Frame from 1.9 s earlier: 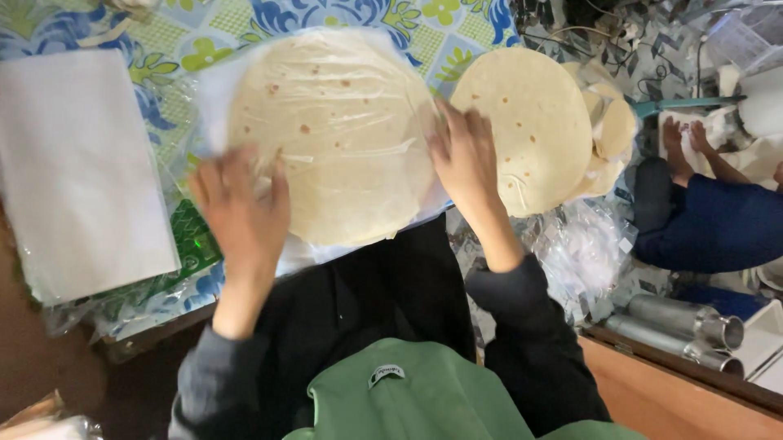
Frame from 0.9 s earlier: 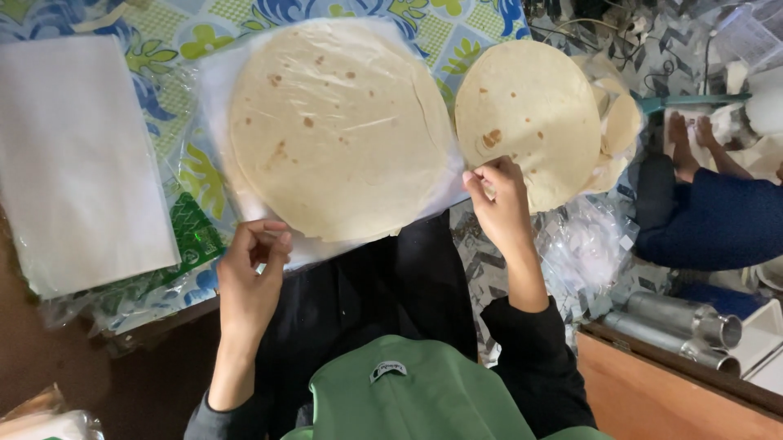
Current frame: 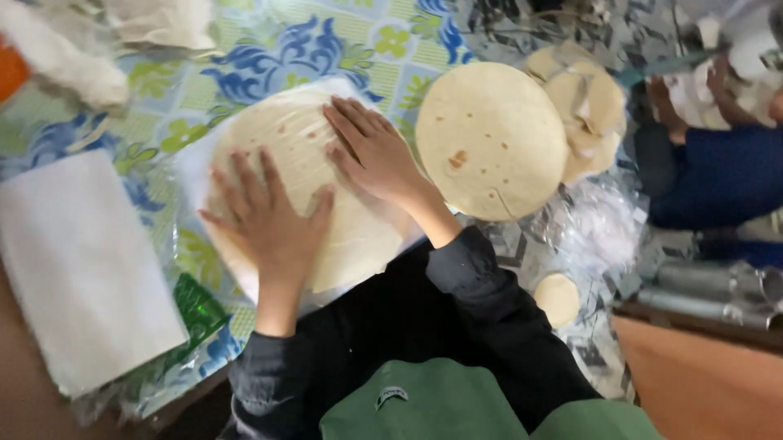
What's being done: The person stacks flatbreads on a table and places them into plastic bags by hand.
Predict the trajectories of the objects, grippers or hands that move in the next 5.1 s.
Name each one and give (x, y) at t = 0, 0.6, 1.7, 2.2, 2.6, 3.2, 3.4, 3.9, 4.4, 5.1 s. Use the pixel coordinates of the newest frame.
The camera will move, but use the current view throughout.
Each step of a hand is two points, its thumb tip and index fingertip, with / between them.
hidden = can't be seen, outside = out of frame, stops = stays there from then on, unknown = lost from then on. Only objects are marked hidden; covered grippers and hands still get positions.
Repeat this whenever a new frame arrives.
flatbread with a large brown spot: (491, 141) (497, 141) (645, 179) (527, 154) (315, 205) (302, 190) (301, 190) (296, 199) stops
clear plastic sheet: hidden hidden hidden hidden hidden hidden hidden (81, 275) (104, 285) (210, 244)
left hand: (331, 194)/(263, 151) (329, 189)/(262, 146) (322, 193)/(259, 149) (253, 199)/(267, 163) (203, 194)/(229, 175) (216, 203)/(186, 199) (206, 248)/(186, 246) (156, 276)/(145, 273) (149, 266)/(91, 279) (191, 269)/(156, 243)
right hand: (339, 145)/(334, 107) (440, 139)/(441, 132) (748, 201)/(753, 171) (718, 77)/(682, 36) (396, 156)/(384, 133) (388, 139)/(386, 110) (381, 164)/(387, 118) (343, 185)/(333, 144) (283, 234)/(260, 215) (225, 221)/(202, 185)

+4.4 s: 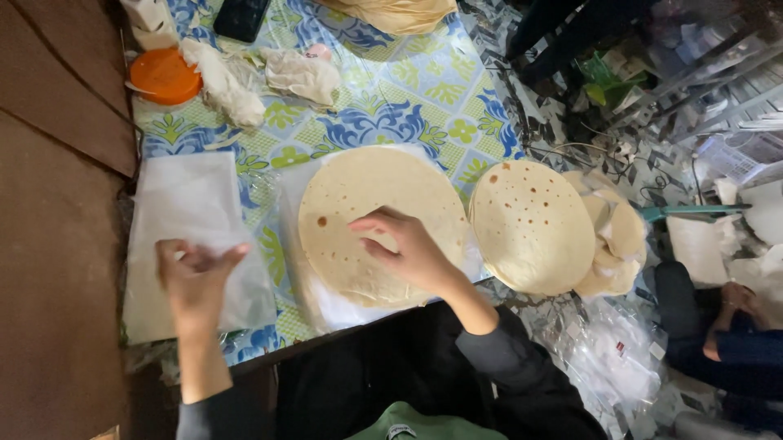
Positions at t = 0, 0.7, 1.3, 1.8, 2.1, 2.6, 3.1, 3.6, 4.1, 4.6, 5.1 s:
clear plastic sheet: (206, 251) (295, 242) (367, 229) (370, 223) (369, 226) (372, 230) (369, 233) (371, 231) (365, 229) (377, 218) (377, 215)
left hand: (242, 246)/(198, 243) (271, 259)/(257, 229) (254, 237)/(230, 214) (306, 242)/(290, 248) (300, 238)/(281, 234) (308, 286)/(300, 286) (326, 300)/(296, 302) (384, 220)/(360, 181) (376, 250)/(360, 216) (349, 294)/(327, 269) (334, 282)/(324, 289)
right hand: (361, 246)/(350, 226) (312, 227)/(306, 196) (439, 173)/(437, 148) (444, 232)/(448, 178) (442, 243)/(440, 200) (468, 257)/(458, 217) (469, 259)/(462, 218) (393, 208)/(387, 177) (439, 186)/(438, 169) (477, 226)/(496, 202) (478, 227)/(488, 208)

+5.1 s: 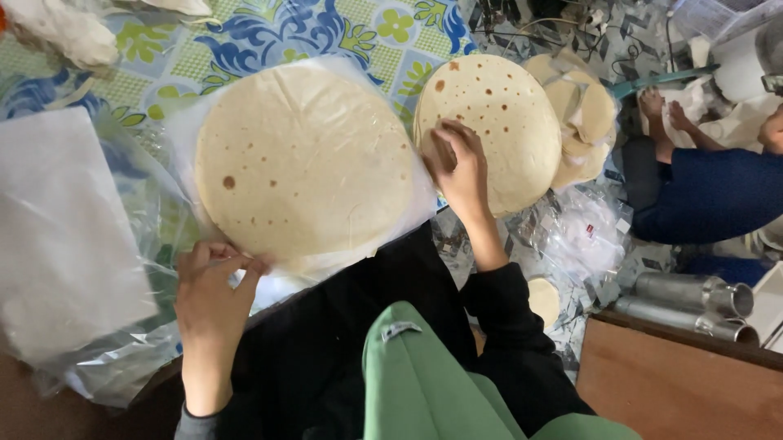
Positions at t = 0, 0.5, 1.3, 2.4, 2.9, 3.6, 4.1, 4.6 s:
flatbread with many brown speckles: (488, 134) (488, 143) (487, 151) (466, 160) (466, 160) (466, 160) (483, 138) (482, 142)
clear plastic sheet: (301, 169) (306, 185) stops
left hand: (266, 260)/(258, 269) (275, 286)/(235, 240) (293, 218)/(292, 189) (305, 180)/(278, 159) (295, 179)/(272, 158) (299, 173)/(265, 146) stops
right hand: (427, 155)/(435, 131) (433, 151)/(434, 141) (453, 129)/(454, 126) unknown

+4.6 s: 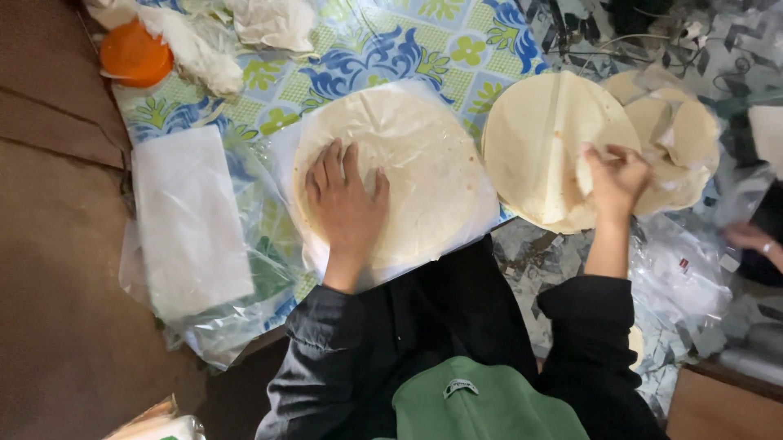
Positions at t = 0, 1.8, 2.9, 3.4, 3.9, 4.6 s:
flatbread with many brown speckles: (564, 150) (579, 125) (393, 172) stops
clear plastic sheet: hidden hidden (196, 277) (205, 277) (327, 222) (372, 245)
left hand: (381, 173)/(353, 145) (362, 175)/(352, 173) (312, 188)/(273, 156) (229, 260)/(193, 252) (392, 281)/(354, 230) (362, 244)/(368, 235)
right hand: (596, 145)/(610, 146) (718, 102)/(703, 64) (446, 184)/(471, 116) (449, 225)/(470, 141) (371, 226)/(364, 216) (428, 242)/(384, 182)

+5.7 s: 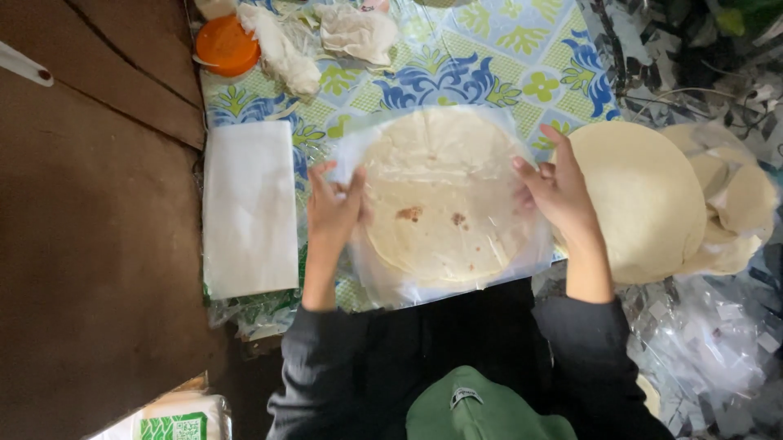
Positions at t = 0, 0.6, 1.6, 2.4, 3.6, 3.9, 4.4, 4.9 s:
plain pale flatbread: (628, 202) (628, 202) (628, 202) (628, 202) (698, 233) (472, 169) (453, 194) (446, 197)
left hand: (362, 170)/(334, 164) (385, 243)/(352, 220) (461, 201)/(413, 155) (456, 201)/(412, 156) (433, 190)/(429, 195) (343, 177)/(401, 176) (379, 187)/(378, 168) (393, 213)/(346, 175)
right hand: (515, 165)/(540, 130) (526, 211)/(540, 174) (571, 198)/(579, 167) (588, 200)/(606, 182) outside (592, 174)/(578, 161) (523, 209)/(528, 175) (507, 205)/(543, 171)

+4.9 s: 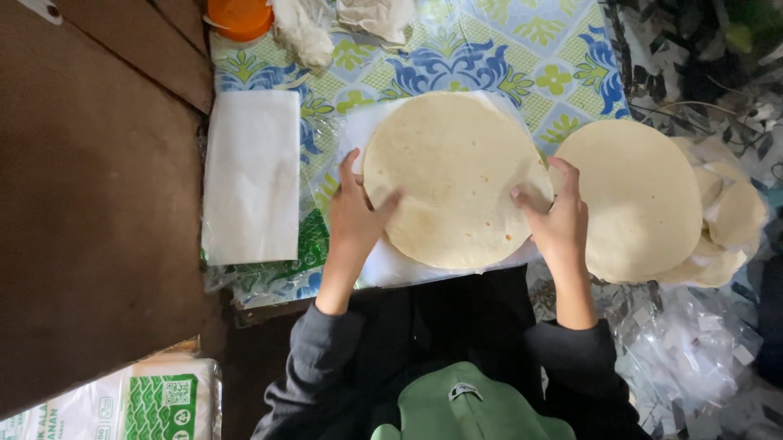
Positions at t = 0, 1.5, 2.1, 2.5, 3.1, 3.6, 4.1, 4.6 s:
clear plastic sheet: (252, 177) (271, 185) (357, 180) (343, 185) (448, 208) (447, 192) (458, 176) (457, 174)
left hand: (399, 193)/(354, 150) (313, 220)/(270, 211) (346, 219)/(319, 235) (330, 218)/(338, 195) (317, 206)/(317, 177) (354, 165)/(322, 136) (382, 174)/(366, 168) (414, 242)/(393, 253)
right hand: (513, 193)/(552, 161) (374, 220)/(370, 188) (371, 206)/(362, 175) (358, 208)/(350, 181) (527, 182)/(521, 155) (510, 118)/(502, 107) (517, 105)/(537, 81) (545, 216)/(557, 167)

